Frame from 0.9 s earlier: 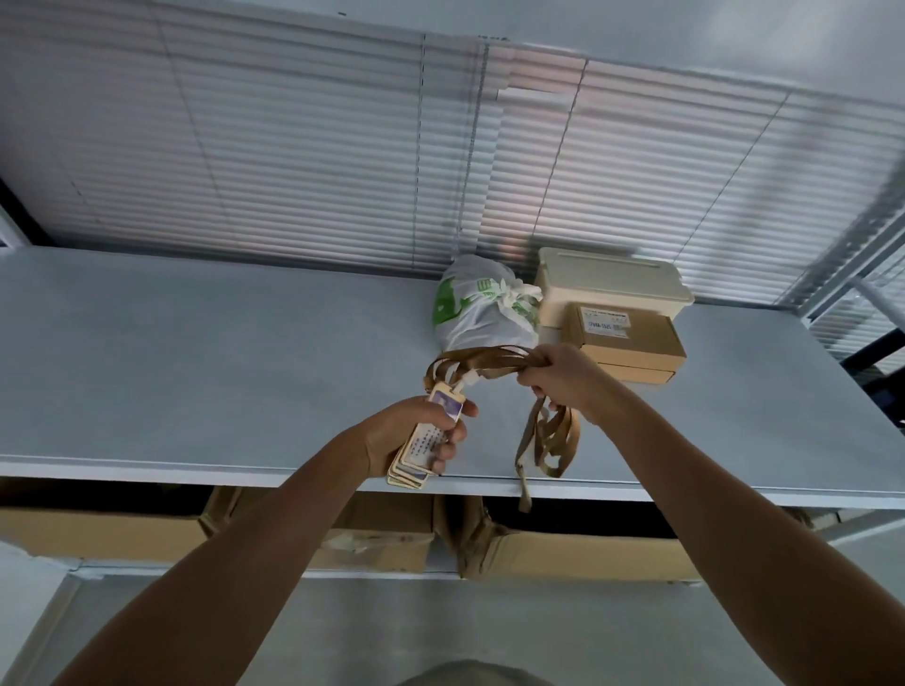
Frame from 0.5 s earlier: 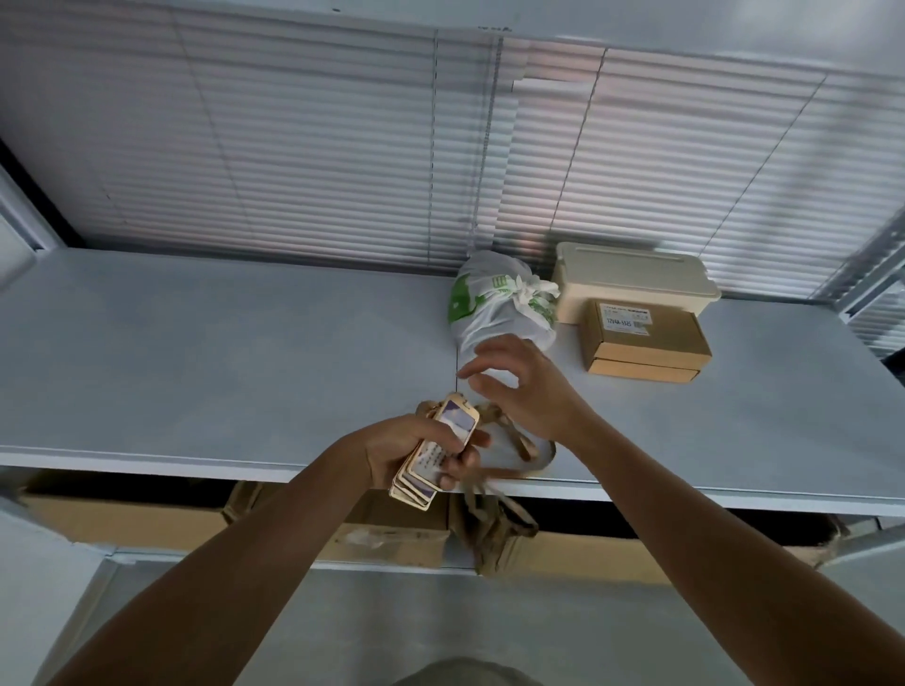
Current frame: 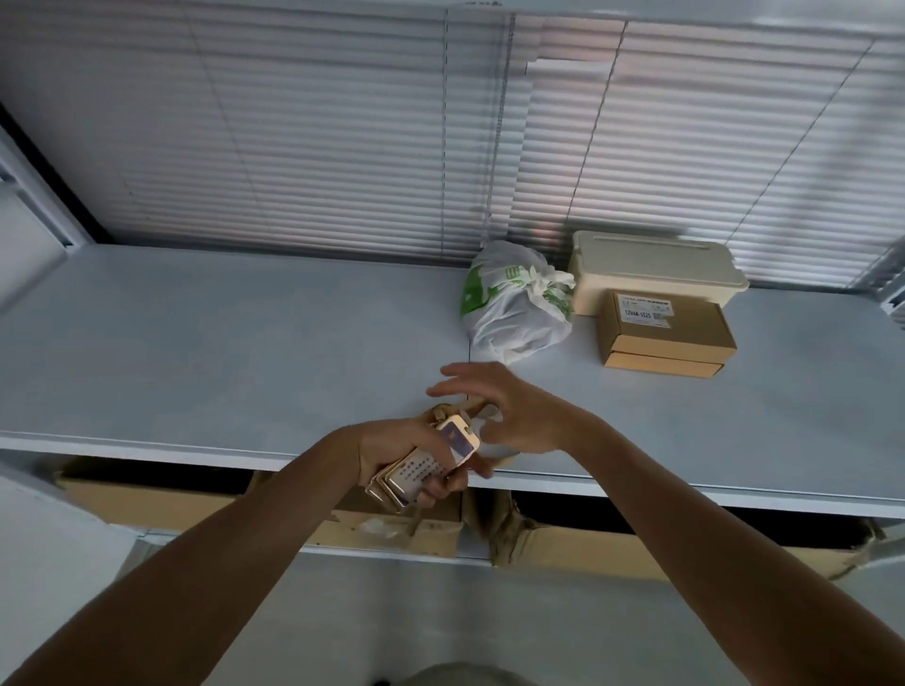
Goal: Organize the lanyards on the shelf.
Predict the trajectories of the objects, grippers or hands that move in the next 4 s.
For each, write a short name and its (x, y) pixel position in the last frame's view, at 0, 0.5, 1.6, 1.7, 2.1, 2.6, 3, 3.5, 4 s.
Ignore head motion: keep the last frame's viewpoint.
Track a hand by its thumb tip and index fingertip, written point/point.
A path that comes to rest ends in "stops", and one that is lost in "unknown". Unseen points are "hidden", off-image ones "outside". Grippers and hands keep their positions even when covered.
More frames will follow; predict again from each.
bunch of brown lanyards with badge holders: (458, 430) (415, 432) (441, 359) (446, 354) (432, 313) (381, 276) (416, 323) (429, 313) (431, 316)
left hand: (460, 465)/(486, 478) (380, 482)/(418, 498) (410, 410)/(421, 398) (420, 408)/(429, 397) (388, 364)/(401, 350) (342, 257)/(348, 260) (389, 300)/(397, 299) (411, 278)/(411, 276) (408, 294)/(388, 286)
right hand: (475, 433)/(432, 394) (430, 438)/(418, 434) (454, 350)/(450, 348) (458, 343)/(454, 341) (442, 306)/(440, 303) (430, 370)/(433, 373) (432, 363)/(431, 365) (434, 360)/(441, 345) (426, 381)/(442, 368)

